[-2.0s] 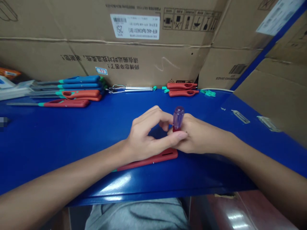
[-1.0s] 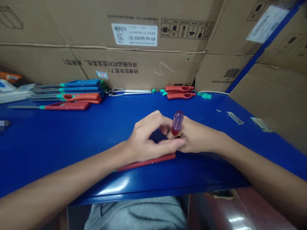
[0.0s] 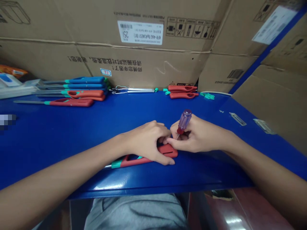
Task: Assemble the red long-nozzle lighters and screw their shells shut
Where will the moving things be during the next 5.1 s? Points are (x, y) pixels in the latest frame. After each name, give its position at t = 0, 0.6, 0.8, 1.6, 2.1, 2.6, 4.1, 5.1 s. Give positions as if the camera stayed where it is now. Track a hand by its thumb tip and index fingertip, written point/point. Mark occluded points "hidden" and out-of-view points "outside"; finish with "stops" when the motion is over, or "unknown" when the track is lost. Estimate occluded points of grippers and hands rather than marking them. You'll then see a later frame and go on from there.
purple-handled screwdriver: (181, 129) (176, 121) (173, 123) (176, 124) (174, 123) (177, 124) (181, 125) (174, 123)
left hand: (175, 165)/(166, 148) (175, 147)/(169, 129) (182, 133)/(170, 122) (185, 136)/(171, 124) (185, 133)/(173, 125) (181, 131)/(179, 129) (173, 159)/(167, 134) (178, 147)/(174, 148)
right hand: (169, 142)/(180, 146) (159, 138)/(184, 140) (162, 137)/(181, 140) (170, 143)/(184, 141) (169, 140)/(182, 140) (167, 145)/(174, 141) (167, 141)/(181, 143) (169, 141)/(177, 142)

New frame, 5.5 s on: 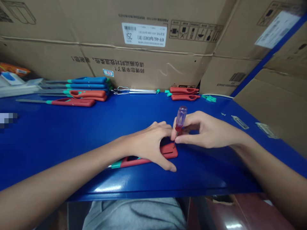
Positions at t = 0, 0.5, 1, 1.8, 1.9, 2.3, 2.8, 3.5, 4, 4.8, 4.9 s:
purple-handled screwdriver: (179, 126) (186, 129) (183, 128) (179, 125) (182, 127) (185, 128) (182, 127) (180, 123) (185, 130) (182, 128) (181, 125)
left hand: (176, 170)/(175, 146) (176, 163)/(174, 147) (179, 147)/(176, 149) (176, 164)/(175, 147) (176, 164)/(174, 147) (176, 163)/(176, 146) (180, 149)/(174, 152) (178, 166)/(177, 144) (177, 165)/(173, 149) (181, 162)/(173, 148) (180, 167)/(174, 146)
right hand: (176, 141)/(175, 142) (168, 138)/(187, 141) (168, 148)/(184, 144) (173, 142)/(178, 142) (172, 142)/(179, 142) (168, 140)/(185, 142) (164, 148)/(185, 143) (173, 142)/(178, 140) (164, 146)/(182, 147) (176, 145)/(176, 144) (173, 143)/(177, 142)

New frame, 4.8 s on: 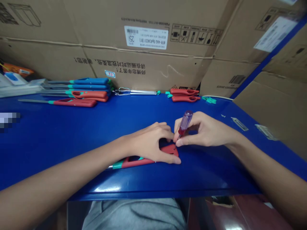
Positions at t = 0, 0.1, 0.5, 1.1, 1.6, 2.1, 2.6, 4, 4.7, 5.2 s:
purple-handled screwdriver: (182, 130) (181, 126) (184, 129) (186, 130) (187, 132) (200, 122) (201, 128) (199, 128) (209, 109) (210, 98)
red long-nozzle lighter: (142, 161) (142, 162) (142, 162) (141, 162) (138, 161) (125, 128) (69, 110) hidden (57, 98) (57, 98)
left hand: (181, 163)/(173, 149) (179, 167)/(174, 147) (179, 165)/(173, 150) (179, 151)/(168, 155) (164, 172)/(162, 143) (138, 138)/(139, 128) (76, 116)/(80, 116) unknown
right hand: (176, 146)/(177, 145) (174, 144)/(177, 143) (164, 143)/(187, 145) (177, 145)/(176, 145) (169, 135)/(191, 141) (178, 112)/(198, 122) (177, 116)/(197, 128) (174, 117)/(196, 128) (189, 98)/(203, 112) (199, 92)/(203, 98)

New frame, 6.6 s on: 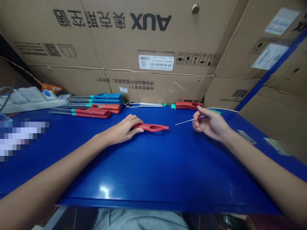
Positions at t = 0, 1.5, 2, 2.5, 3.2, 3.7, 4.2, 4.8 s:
purple-handled screwdriver: (198, 119) (195, 127) (196, 128) (200, 125) (195, 130) (217, 110) (237, 103) (240, 103)
red lighter shell half: (151, 129) (160, 147) (177, 172) (173, 166) (165, 141) stops
red lighter shell half: (151, 127) (157, 134) (157, 134) (157, 134) (161, 130) stops
left hand: (145, 130)/(144, 127) (153, 157)/(152, 144) (158, 163)/(172, 156) (155, 169)/(147, 155) (152, 143)/(144, 140) (148, 143)/(150, 134) stops
right hand: (195, 106)/(196, 119) (184, 122)/(187, 134) (184, 122)/(186, 134) (184, 120)/(188, 128) (182, 124)/(188, 133) (204, 104)/(209, 111) (230, 98)/(228, 105) (233, 96)/(232, 104)

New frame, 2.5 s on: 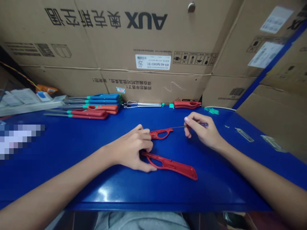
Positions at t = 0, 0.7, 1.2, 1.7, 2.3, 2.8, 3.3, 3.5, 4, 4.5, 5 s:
purple-handled screwdriver: (198, 125) (193, 129) (214, 109) (234, 101) (237, 101) (196, 115) (189, 120) (188, 120) stops
red lighter shell half: (171, 166) (163, 141) (164, 141) (164, 140) (164, 140) (164, 140) (163, 140) (163, 140) (163, 140) (170, 140) (167, 140)
red lighter shell half: (154, 134) (160, 130) stops
green plastic trigger: hidden hidden hidden hidden (190, 113) (168, 119) (138, 124) (138, 125) (143, 121) (164, 130) (164, 132)
left hand: (154, 170)/(146, 156) (150, 144)/(143, 140) (147, 143)/(149, 134) (147, 141)/(148, 134) (146, 141)/(147, 134) (147, 140)/(147, 134) (137, 127)/(137, 124) (134, 128)/(135, 125) (139, 125)/(142, 120) (164, 135)/(162, 133) (168, 138)/(163, 139)
right hand: (182, 120)/(186, 128) (180, 123)/(186, 132) (201, 103)/(207, 110) (227, 96)/(226, 103) (230, 94)/(229, 102) (192, 108)/(192, 114) (186, 121)/(186, 121) (186, 121)/(185, 122) (155, 124)/(151, 119) (169, 129)/(166, 127) (171, 139)/(162, 131)

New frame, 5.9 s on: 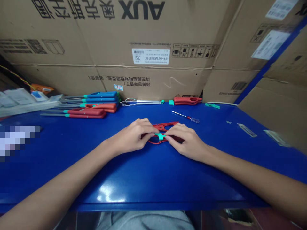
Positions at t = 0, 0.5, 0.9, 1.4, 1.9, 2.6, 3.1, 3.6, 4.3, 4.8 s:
metal nozzle tube with wires: (146, 103) (146, 103) (146, 103) (146, 103) (146, 103) (146, 103) (146, 103) (146, 103) (147, 106) (146, 116)
left hand: (154, 134)/(160, 136) (152, 133)/(158, 136) (152, 134)/(157, 137) (152, 135)/(156, 137) (152, 135)/(155, 137) (152, 135)/(155, 137) (150, 135)/(155, 137) (131, 113)/(132, 105) (136, 114)/(138, 109) (138, 123)/(140, 120)

